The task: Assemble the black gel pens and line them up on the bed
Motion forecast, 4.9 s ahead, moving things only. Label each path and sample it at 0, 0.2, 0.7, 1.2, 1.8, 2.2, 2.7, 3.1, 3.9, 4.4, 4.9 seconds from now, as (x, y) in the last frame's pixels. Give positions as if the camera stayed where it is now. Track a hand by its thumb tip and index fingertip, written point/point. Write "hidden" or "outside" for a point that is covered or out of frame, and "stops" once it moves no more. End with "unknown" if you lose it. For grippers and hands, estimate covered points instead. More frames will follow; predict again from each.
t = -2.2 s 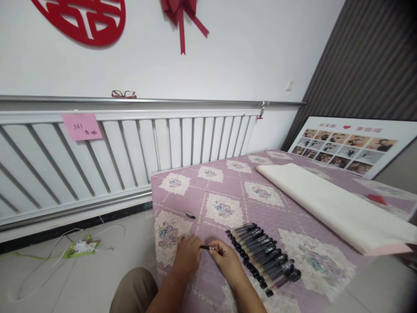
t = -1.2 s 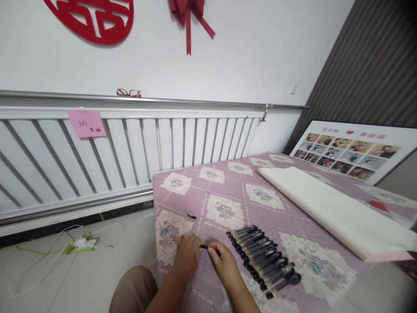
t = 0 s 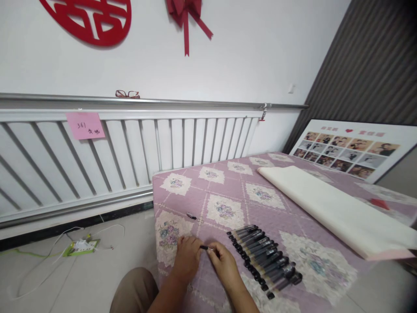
black gel pen: (203, 247) (203, 246) (203, 245) (202, 243) (194, 238) (203, 241) (203, 243) (205, 246) (205, 247) (207, 251) (208, 248)
clear pen cap with black clip: (192, 217) (192, 217) (192, 217) (192, 217) (189, 215) (219, 228) (227, 250) (228, 250) (220, 252) (216, 253) (223, 252)
right hand: (208, 248)/(207, 249) (210, 247)/(208, 249) (214, 242)/(213, 250) (219, 232)/(216, 232) (191, 216)/(190, 216) (220, 228)/(219, 228) (227, 246)/(226, 245) (227, 246)/(223, 246) unknown

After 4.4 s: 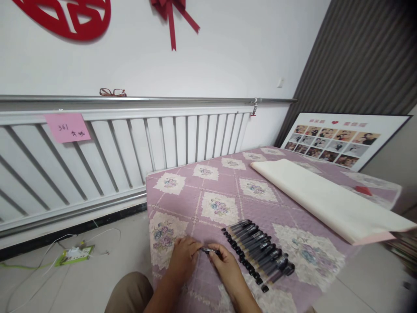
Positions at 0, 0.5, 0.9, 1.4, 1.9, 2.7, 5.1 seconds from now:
black gel pen: (201, 249) (203, 246) (202, 246) (202, 247) (205, 243) (210, 250) hidden
clear pen cap with black clip: (210, 250) (218, 249) (216, 249) (216, 247) (222, 247) (225, 248) hidden
left hand: (195, 251)/(204, 244) (195, 248)/(201, 246) (194, 248)/(201, 249) (195, 250)/(202, 245) (191, 242)/(194, 235) (198, 252)/(201, 255) (237, 244)/(238, 240)
right hand: (210, 251)/(208, 248) (215, 245)/(215, 243) (212, 246)/(212, 246) (214, 245)/(213, 241) (220, 244)/(220, 239) (220, 246)/(220, 250) unknown

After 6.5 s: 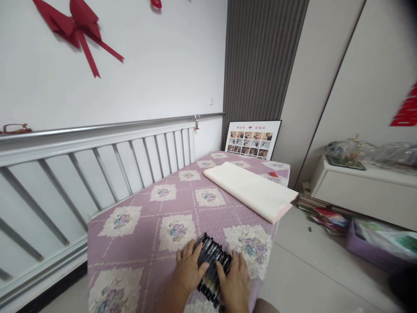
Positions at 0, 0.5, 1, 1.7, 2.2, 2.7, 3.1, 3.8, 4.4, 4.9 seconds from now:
bunch of black gel pens: (212, 263) (207, 261) (198, 254) stops
left hand: (203, 265)/(202, 244) (198, 260)/(203, 246) (190, 253)/(196, 241) (178, 289)/(177, 260) unknown
right hand: (220, 261)/(233, 252) (213, 254)/(220, 246) (201, 247)/(208, 239) (218, 254)/(223, 244) (216, 260)/(218, 249) stops

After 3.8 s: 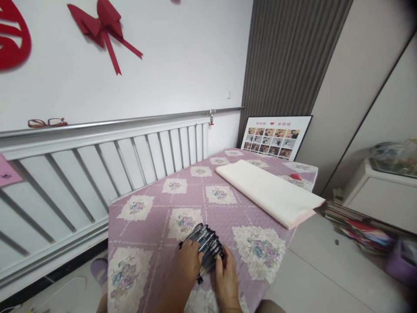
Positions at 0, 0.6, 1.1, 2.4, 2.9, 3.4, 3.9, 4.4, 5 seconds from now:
black gel pen: hidden hidden (202, 260) (169, 285) (169, 278) (171, 290) (167, 293) (166, 290) (164, 287)
left hand: (198, 253)/(201, 249) (200, 253)/(200, 250) (200, 254)/(201, 251) (162, 291)/(168, 285) (160, 289)/(164, 270) (167, 291)/(173, 286) (164, 292)/(167, 293) (162, 291)/(165, 293) (158, 291)/(165, 286)
right hand: (219, 256)/(222, 246) (219, 256)/(222, 246) (219, 256)/(222, 246) (178, 290)/(174, 274) (180, 286)/(175, 281) (176, 293)/(170, 283) (173, 295)/(168, 292) (179, 294)/(175, 293) (181, 294)/(180, 281)

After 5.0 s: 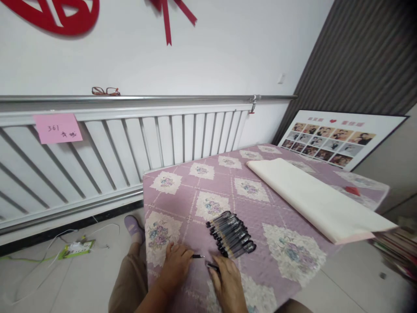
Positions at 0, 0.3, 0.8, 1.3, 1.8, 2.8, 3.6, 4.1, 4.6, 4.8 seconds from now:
black gel pen: (194, 256) (198, 265) stops
left hand: (189, 257)/(195, 255) (194, 264)/(198, 263) (197, 267)/(199, 262) (197, 267)/(197, 266) stops
right hand: (211, 267)/(211, 256) (208, 271)/(206, 267) (207, 270)/(206, 272) (208, 271)/(207, 273) (209, 269)/(208, 274) (209, 270)/(207, 271) stops

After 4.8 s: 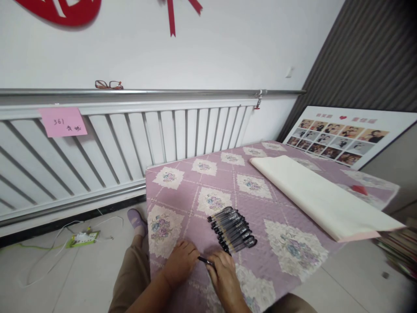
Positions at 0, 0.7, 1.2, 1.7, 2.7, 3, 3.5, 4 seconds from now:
black gel pen: (201, 258) (198, 254) (197, 252) (198, 258) (180, 248) (180, 248) (180, 250) (188, 247)
clear pen cap with black clip: (211, 266) (209, 266) (209, 266) (206, 266) (208, 266) (211, 268) (211, 267) (203, 256)
left hand: (198, 259)/(197, 258) (195, 254)/(197, 253) (193, 250)/(197, 250) (202, 264)/(204, 258) (193, 250)/(198, 250) (193, 248)/(197, 248) (193, 249)/(197, 244) (184, 249)/(188, 247)
right hand: (209, 263)/(207, 261) (211, 262)/(210, 262) (212, 261)/(211, 262) (208, 263)/(206, 264) (211, 265)/(210, 266) (209, 267)/(208, 264) (209, 265)/(207, 255) (205, 257)/(200, 251)

